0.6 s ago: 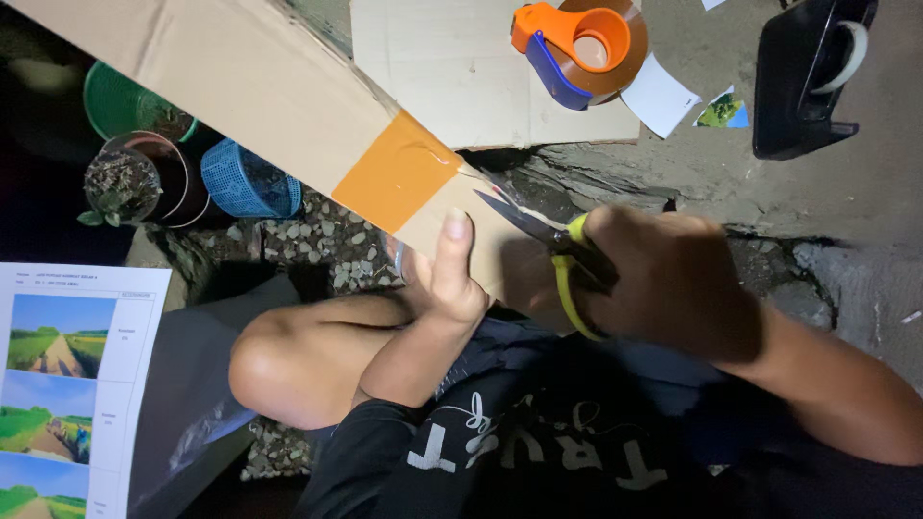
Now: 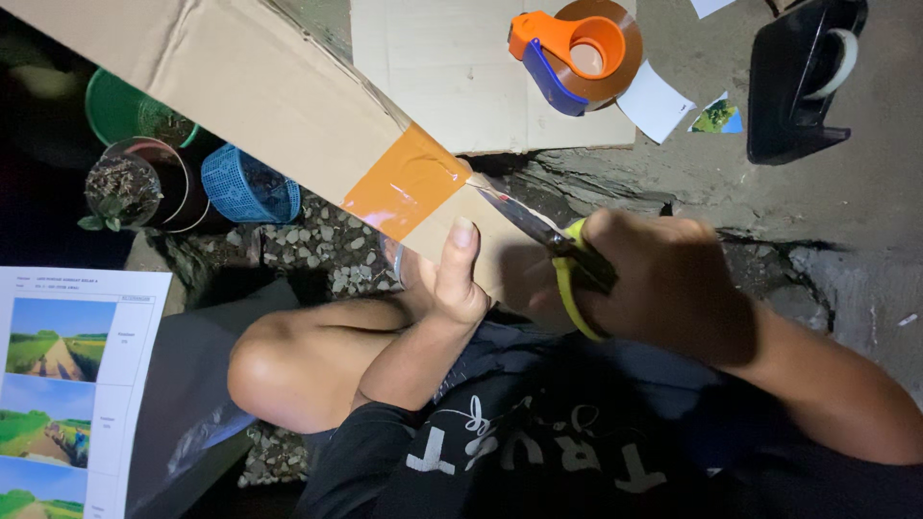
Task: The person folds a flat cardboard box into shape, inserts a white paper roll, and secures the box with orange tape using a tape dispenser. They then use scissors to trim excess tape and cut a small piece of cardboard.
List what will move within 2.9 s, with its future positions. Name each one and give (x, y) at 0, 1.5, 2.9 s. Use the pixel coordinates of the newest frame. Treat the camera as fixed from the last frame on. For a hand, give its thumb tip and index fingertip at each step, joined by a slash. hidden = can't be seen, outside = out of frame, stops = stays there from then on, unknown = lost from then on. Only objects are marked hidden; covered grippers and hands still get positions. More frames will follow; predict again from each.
cardboard box with orange tape: (320, 118) (412, 178) (407, 166)
yellow-handled scissors: (562, 248) (617, 264) (548, 227)
left hand: (463, 223)/(478, 186) (404, 181)/(447, 118) (401, 164)/(439, 140)
right hand: (541, 297)/(600, 245) (616, 330)/(595, 264) (549, 259)/(574, 233)

